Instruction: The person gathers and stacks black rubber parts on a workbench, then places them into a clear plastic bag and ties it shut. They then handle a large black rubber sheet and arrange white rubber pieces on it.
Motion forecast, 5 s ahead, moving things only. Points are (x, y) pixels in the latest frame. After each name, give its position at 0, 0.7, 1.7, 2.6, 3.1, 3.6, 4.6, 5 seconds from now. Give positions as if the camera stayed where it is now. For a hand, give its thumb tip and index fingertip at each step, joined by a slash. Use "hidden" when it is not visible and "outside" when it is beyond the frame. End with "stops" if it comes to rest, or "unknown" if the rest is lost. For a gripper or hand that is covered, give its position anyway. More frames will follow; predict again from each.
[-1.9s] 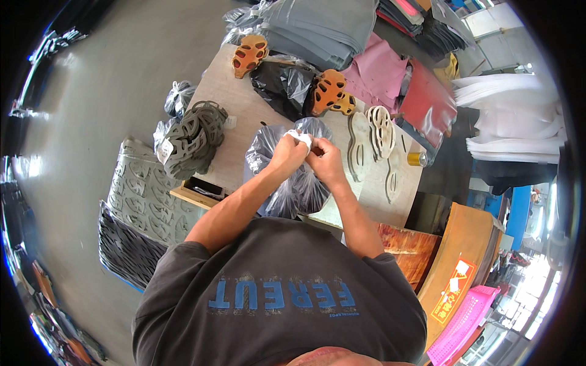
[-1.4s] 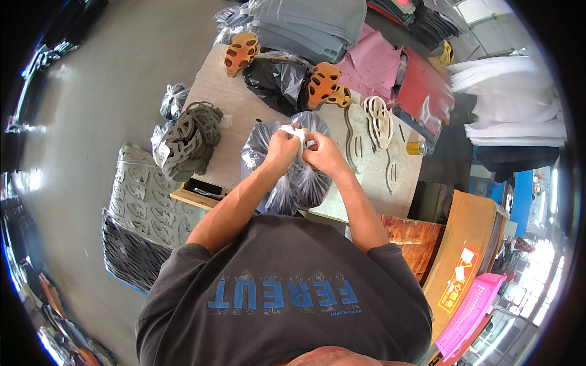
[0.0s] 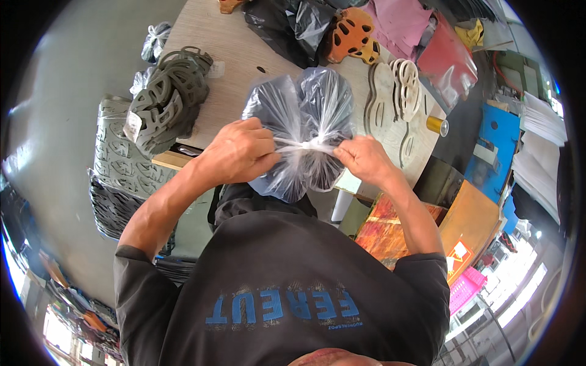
clear plastic bag of black rubber parts: (300, 130) (300, 132) (293, 140) (292, 118) (290, 120) (296, 130) stops
left hand: (277, 157)/(266, 155) (274, 144)/(266, 151) (307, 111)/(303, 122) (380, 172)/(364, 196) (376, 198)/(356, 194) (107, 84)/(124, 85) (127, 90)/(165, 92) (137, 100)/(159, 95)
right hand: (337, 152)/(345, 156) (347, 166)/(356, 167) (312, 128)/(308, 132) (339, 136)/(326, 133) (348, 132)/(334, 128) (211, 168)/(211, 170) (212, 91)/(204, 107) (203, 88)/(194, 98)

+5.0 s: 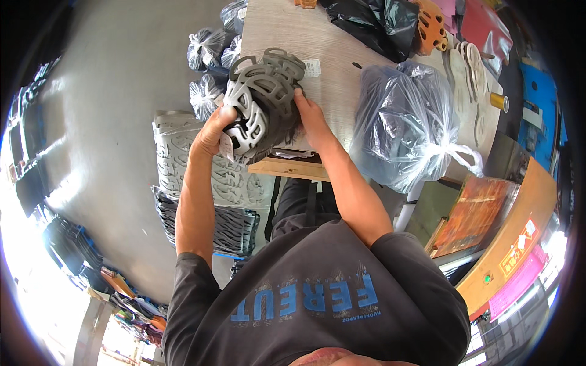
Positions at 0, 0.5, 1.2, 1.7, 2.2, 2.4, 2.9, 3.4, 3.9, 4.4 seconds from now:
stack of gray-green rubber cutouts: (263, 105) (249, 103) (370, 190) (521, 159) (495, 138) (486, 133) (490, 136) (492, 125) (493, 129) (500, 130)
left hand: (230, 110)/(244, 102) (210, 111)/(225, 104) (101, 255)/(176, 103) (542, 162)/(528, 152) (511, 138)/(493, 129) (503, 132)/(483, 123) (504, 137)/(484, 120) (510, 128)/(492, 111) (505, 131)/(487, 110) (506, 131)/(484, 117)
right hand: (298, 89)/(285, 100) (281, 96)/(282, 100) (449, 179)/(380, 120) (525, 168)/(515, 148) (498, 137)/(491, 127) (485, 132)/(478, 124) (488, 134)/(482, 127) (491, 123)/(484, 116) (494, 129)/(488, 122) (505, 141)/(491, 134)

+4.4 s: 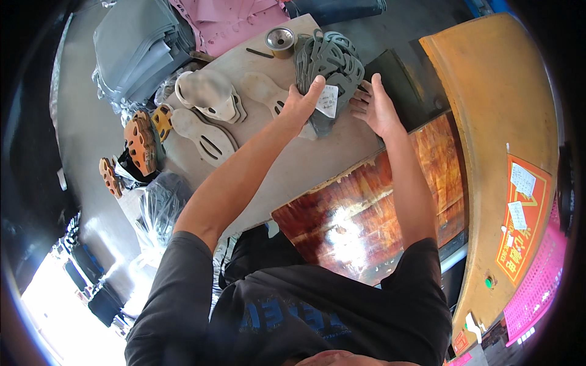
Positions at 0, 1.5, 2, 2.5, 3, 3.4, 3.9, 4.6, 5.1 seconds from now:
clear plastic bag of black rubber parts: (161, 209) (161, 209) (172, 227) (128, 247) (132, 234) (136, 228) stops
large black rubber sheet: (434, 284) (434, 284) (434, 284) (434, 284) (434, 284) (434, 284) (434, 284) (422, 295) (402, 353)
left hand: (322, 75)/(304, 88) (194, 274)/(191, 271) (162, 250)/(160, 243) (118, 258)/(116, 254) (119, 243)/(111, 235) (211, 257)/(223, 253) (334, 323)/(337, 313) (387, 322)/(391, 320) outside
right hand: (366, 73)/(353, 83) (223, 204)/(230, 196) (215, 208)/(216, 206) (162, 236)/(160, 235) (194, 234)/(198, 235) (237, 268)/(241, 259) (357, 316)/(361, 311) (398, 331)/(396, 323) outside

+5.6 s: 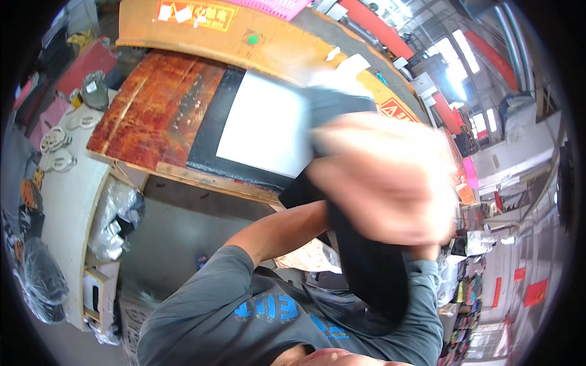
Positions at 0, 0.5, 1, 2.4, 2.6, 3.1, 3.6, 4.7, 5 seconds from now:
large black rubber sheet: (353, 220) (267, 202) (259, 200) (285, 160) (289, 152) (293, 147) (300, 139) (287, 130) (285, 127)
left hand: (379, 178)/(388, 201) (186, 196)/(211, 207) (197, 211)/(203, 207) (233, 137)/(228, 151) (231, 143)/(224, 156) (223, 151)/(216, 157) (232, 151)/(223, 157) (229, 132)/(222, 137) (235, 143)/(226, 146)
right hand: (341, 172)/(345, 159) (232, 296)/(223, 294) (331, 192)/(335, 195) (344, 144)/(338, 149) (341, 172)/(338, 173) (342, 160)/(341, 164) (337, 171)/(338, 170) (303, 179)/(298, 159) (308, 177)/(301, 160)

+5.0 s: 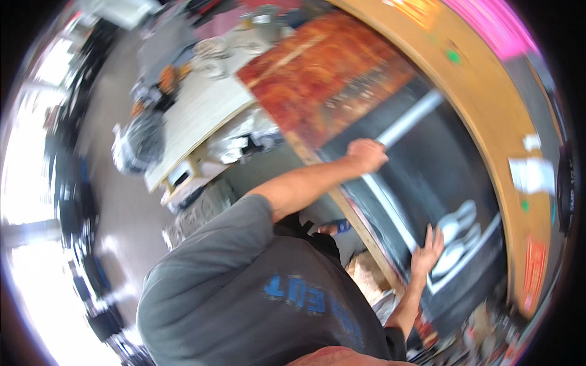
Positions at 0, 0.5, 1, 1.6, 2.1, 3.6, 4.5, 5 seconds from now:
white sole-shaped cutting die: (209, 68) (209, 68) (209, 68) (209, 68) (212, 70) (418, 152) (414, 145) (414, 149)
left hand: (382, 160)/(373, 156) (287, 163)/(284, 174) (210, 152)/(212, 160) (225, 111)/(226, 116) (230, 67)/(205, 75) (405, 170)/(409, 147) (372, 171)/(378, 140) (382, 172)/(385, 142)
right hand: (420, 246)/(429, 226) (316, 175)/(320, 169) (258, 122)/(262, 119) (268, 135)/(271, 132) (257, 156)/(262, 154) (349, 222)/(352, 216) (393, 150)/(423, 149) (400, 149)/(429, 151)

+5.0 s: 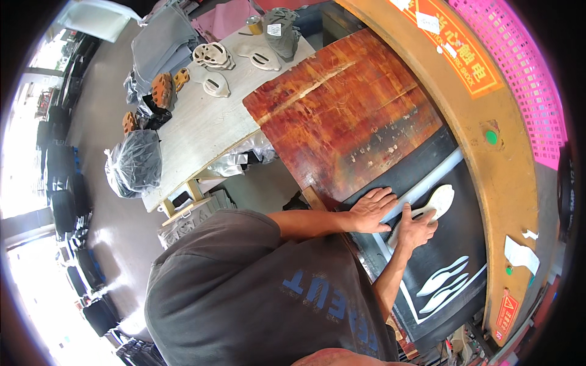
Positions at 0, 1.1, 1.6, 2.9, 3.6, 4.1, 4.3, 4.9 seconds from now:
white sole-shaped cutting die: (423, 215) (426, 212) (428, 209) (441, 205) (441, 205) hidden hidden hidden
sliding wooden press tray with black mat: (389, 183) (389, 183) (389, 183) (389, 183) (407, 198) (439, 196) (421, 195) (410, 196)
left hand: (388, 229)/(397, 199) (386, 221)/(396, 195) (380, 208)/(392, 185) (366, 213)/(372, 203) (376, 198)/(370, 196) (430, 171)/(427, 167) (422, 172)/(418, 168) (408, 184)/(401, 181)
right hand: (409, 206)/(436, 210) (423, 198)/(445, 200) (425, 189)/(445, 192) (440, 206)/(441, 203) (441, 256)/(440, 252) (500, 266)/(500, 263) (465, 253)/(469, 251) (437, 247)/(433, 250)

